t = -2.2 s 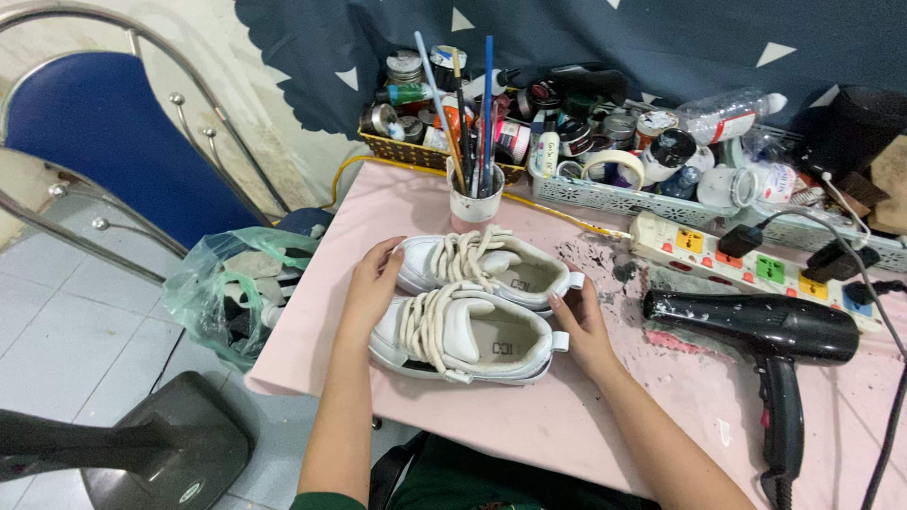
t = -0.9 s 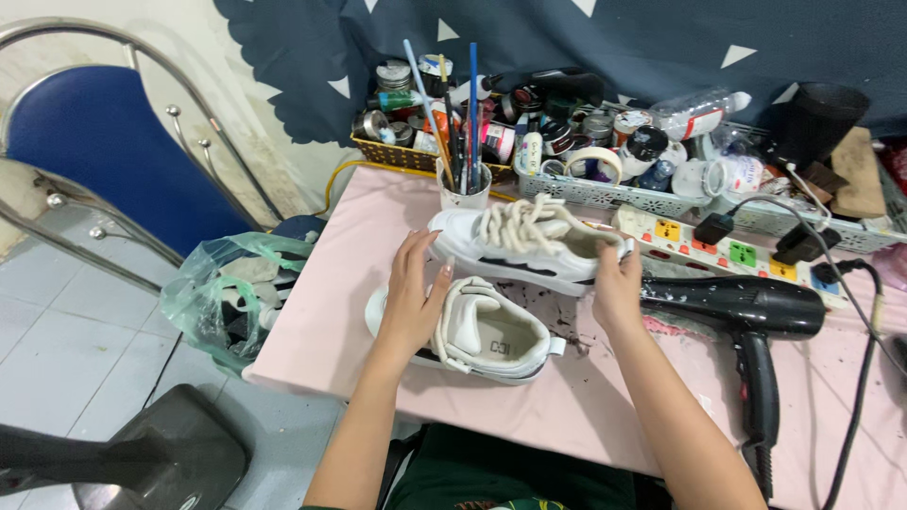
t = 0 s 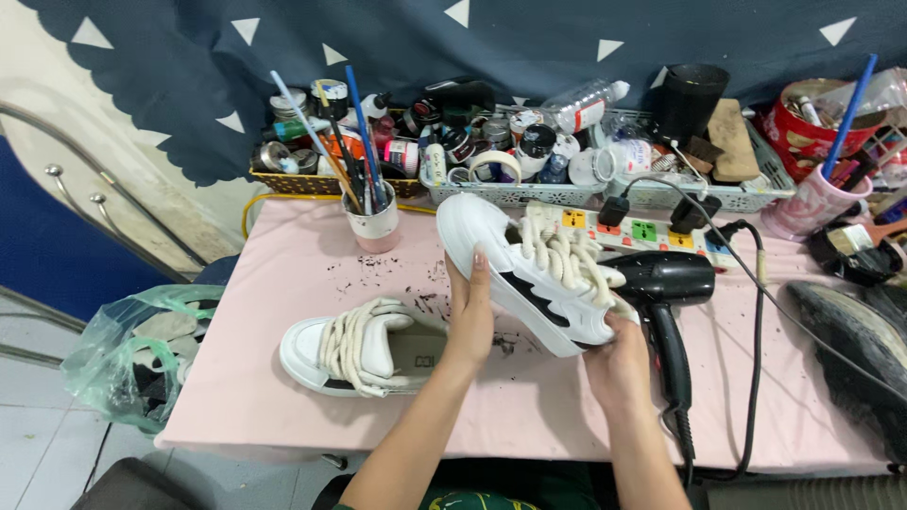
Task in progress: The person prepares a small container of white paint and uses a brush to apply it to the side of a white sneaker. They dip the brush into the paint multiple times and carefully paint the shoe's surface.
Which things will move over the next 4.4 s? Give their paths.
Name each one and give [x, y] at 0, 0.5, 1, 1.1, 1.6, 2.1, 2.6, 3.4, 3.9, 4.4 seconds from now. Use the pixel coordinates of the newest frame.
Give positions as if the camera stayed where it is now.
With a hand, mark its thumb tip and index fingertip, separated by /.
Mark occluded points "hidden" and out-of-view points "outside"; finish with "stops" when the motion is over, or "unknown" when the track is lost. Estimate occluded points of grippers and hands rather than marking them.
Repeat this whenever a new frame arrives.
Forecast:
white sneaker with cream laces: [536, 276] [525, 301] [529, 308] [547, 303] [544, 269] [484, 274] [463, 269] [482, 267] [460, 263] [451, 272]
white sneaker with cream laces: [366, 354] [366, 354] [366, 354] [366, 354] [361, 346] [252, 275] [269, 291] [238, 276] stops
left hand: [475, 256]/[459, 234] [511, 298]/[515, 287] [510, 290]/[522, 282] [510, 294]/[517, 284] [462, 364]/[434, 351] [315, 359]/[303, 334] [236, 365]/[249, 341] [285, 311]/[257, 277] [445, 305]/[460, 289] [417, 320]/[448, 308]
right hand: [608, 314]/[594, 285] [571, 389]/[597, 360] [558, 404]/[591, 331] [601, 378]/[591, 338] [606, 329]/[573, 303] [550, 321]/[519, 300] [535, 309]/[498, 298] [561, 301]/[510, 289] [480, 352]/[507, 301] [470, 365]/[488, 316]

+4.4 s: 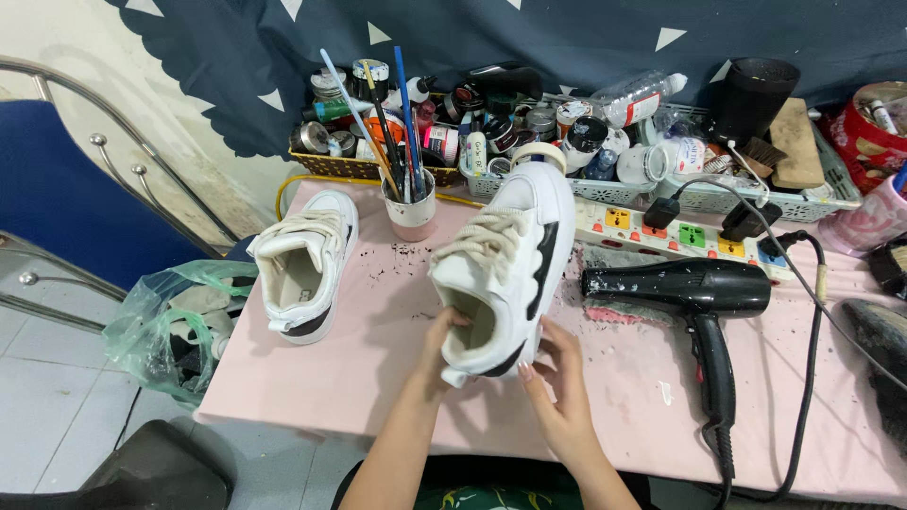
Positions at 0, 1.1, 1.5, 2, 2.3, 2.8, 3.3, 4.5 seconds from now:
white sneaker with cream laces: [506, 269] [510, 280] [505, 280] [477, 294] [456, 299] [422, 298] stops
left hand: [464, 315]/[495, 305] [482, 336]/[480, 293] [481, 328]/[484, 295] [436, 317]/[453, 317] [401, 297]/[409, 290] [390, 277]/[407, 269] [389, 249]/[417, 231] [612, 175]/[611, 131]
right hand: [522, 368]/[543, 318] [522, 342]/[505, 310] [521, 341]/[495, 317] [500, 342]/[508, 290] [548, 275]/[554, 247] [510, 298]/[508, 286] [521, 297]/[519, 302] [628, 176]/[680, 132]

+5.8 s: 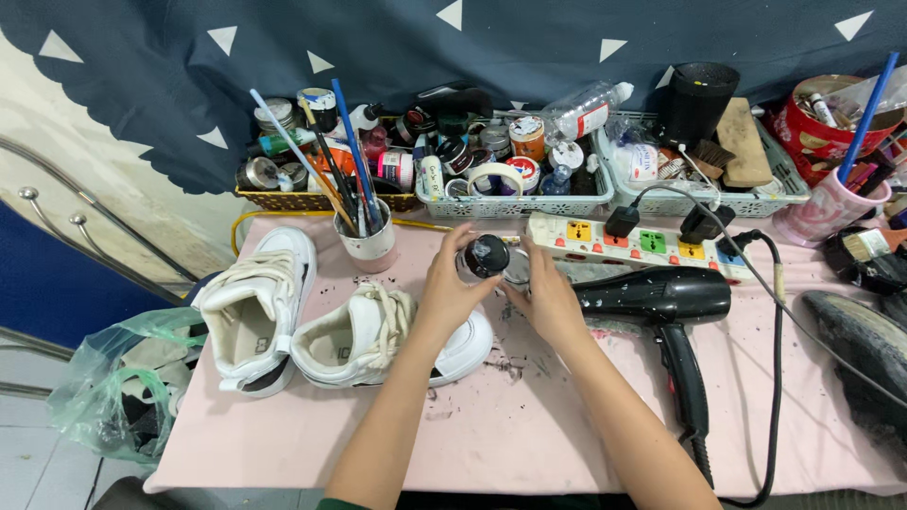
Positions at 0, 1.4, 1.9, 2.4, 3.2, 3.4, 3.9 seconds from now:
white paint jar with blue label: [478, 265] [528, 311] [527, 341] [519, 303] [498, 302] [489, 289] [467, 295]
black jar lid: [488, 255] [547, 299] [547, 326] [541, 307] [522, 304] [539, 298] [549, 313]
left hand: [499, 279]/[470, 223] [539, 336]/[520, 289] [532, 378]/[536, 360] [517, 305]/[512, 294] [482, 278]/[503, 306] [460, 269]/[486, 305] [442, 268]/[504, 286]
right hand: [504, 290]/[528, 237] [529, 298]/[541, 289] [539, 343]/[530, 312] [538, 297]/[535, 286] [519, 334]/[520, 280] [555, 306]/[530, 275] [547, 339]/[553, 294]

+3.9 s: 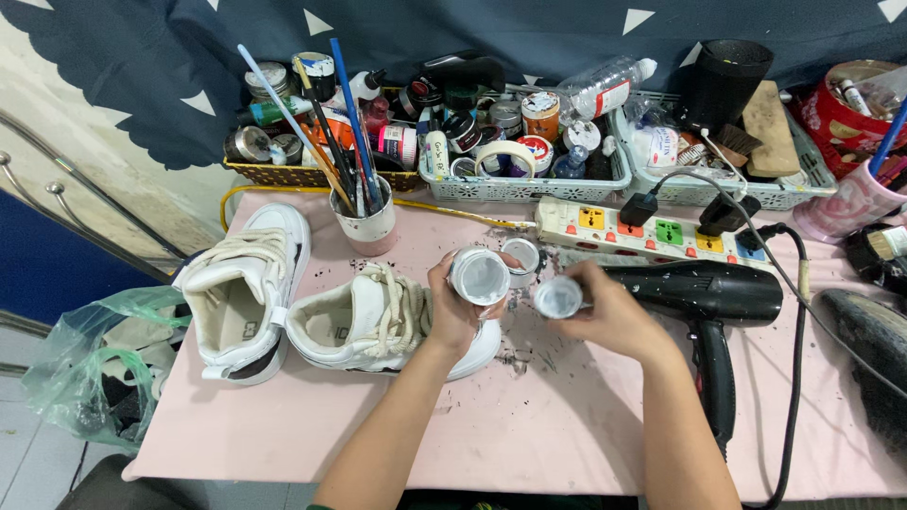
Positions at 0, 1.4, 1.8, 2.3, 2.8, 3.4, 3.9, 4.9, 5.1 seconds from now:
white paint jar with blue label: [479, 278] [505, 246] [364, 228] [260, 260] [271, 247] [276, 243] [277, 242] stops
black jar lid: [558, 297] [528, 284] stops
thin silver paint tool: hidden hidden hidden hidden hidden [356, 115] [358, 134] hidden hidden
left hand: [450, 249]/[515, 269] [522, 282]/[496, 233] [407, 234]/[338, 224] [297, 246]/[242, 261] [308, 241]/[255, 249] [315, 242]/[262, 245] [314, 241]/[261, 244] [320, 239]/[263, 242] [321, 238]/[266, 241]
right hand: [556, 325]/[563, 278] [544, 285]/[575, 229] [491, 238]/[494, 224] [370, 144]/[385, 117] [353, 149]/[356, 121] [351, 119]/[353, 108] [352, 128]/[364, 127] [359, 134]/[361, 103] [360, 145]/[364, 118]

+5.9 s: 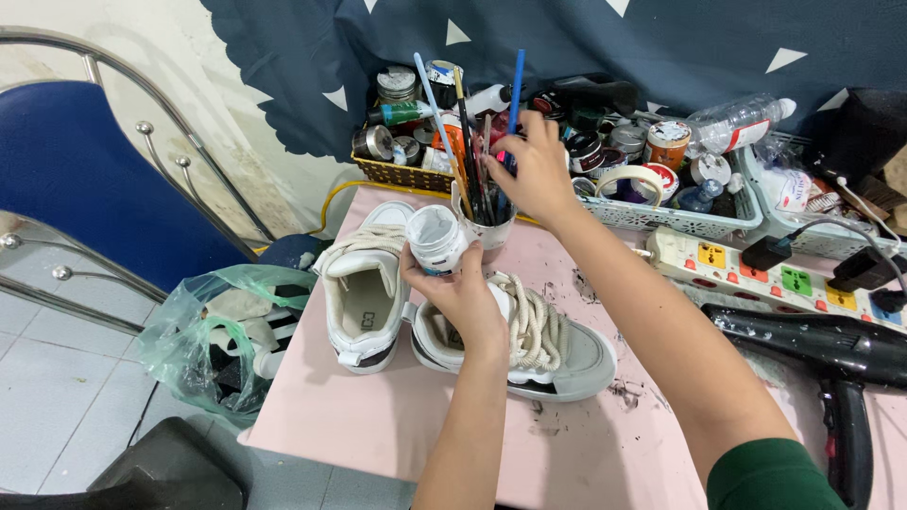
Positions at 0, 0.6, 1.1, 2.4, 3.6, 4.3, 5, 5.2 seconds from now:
white paint jar with blue label: [437, 239] [441, 237] [442, 237] [657, 301] stops
thin silver paint tool: [486, 149] [486, 149] [516, 155] [751, 360] [759, 368] [761, 366] [764, 363] [764, 357]
left hand: [476, 245]/[414, 238] [479, 246]/[418, 233] [480, 247]/[420, 234] [640, 321]/[665, 266] [638, 322]/[660, 268] stops
right hand: [488, 164]/[498, 150] [479, 187]/[490, 178] [509, 166]/[522, 162] [745, 353]/[754, 360] [727, 344]/[744, 349] [724, 341]/[744, 347] [734, 338]/[757, 346] [738, 333]/[758, 340]

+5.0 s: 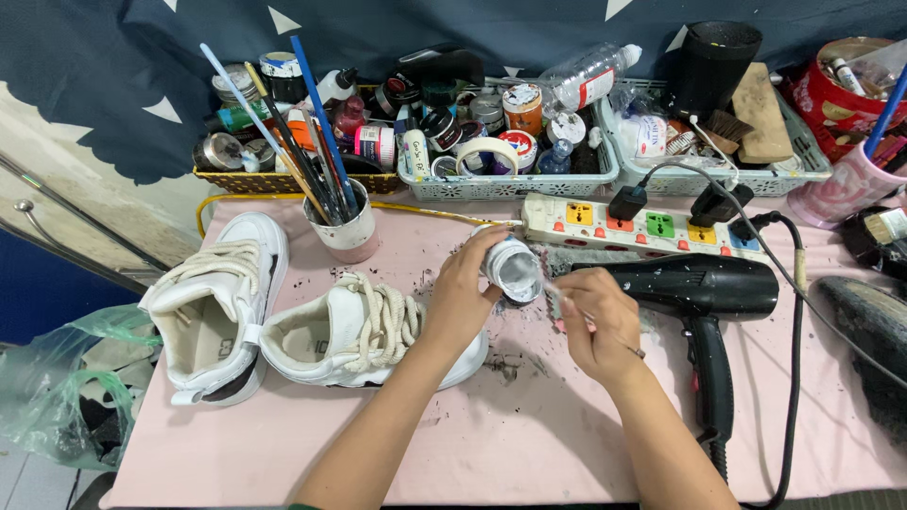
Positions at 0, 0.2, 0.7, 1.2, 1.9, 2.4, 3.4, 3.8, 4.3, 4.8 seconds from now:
white paint jar with blue label: [512, 265] [512, 266] [512, 267] [515, 269] [512, 268] [509, 269] [509, 269] [505, 259] [451, 231] [428, 236]
thin silver paint tool: [581, 315] [582, 308] [580, 304] [582, 308] [579, 303] [576, 309] [573, 306] [571, 279] [503, 191] [418, 183]
left hand: [501, 287]/[501, 235] [500, 288]/[502, 235] [500, 288]/[501, 235] [502, 288]/[504, 237] [502, 291]/[500, 238] [503, 289]/[499, 236] [501, 291]/[499, 238] [506, 284]/[495, 233] [464, 266]/[433, 217] [412, 243]/[373, 194]
right hand: [564, 292]/[578, 298] [567, 287]/[580, 292] [567, 288]/[580, 295] [566, 289]/[578, 295] [564, 289]/[576, 295] [558, 297]/[568, 302] [559, 294]/[567, 297] [571, 268]/[578, 269] [496, 196]/[496, 193] [411, 196]/[423, 192]

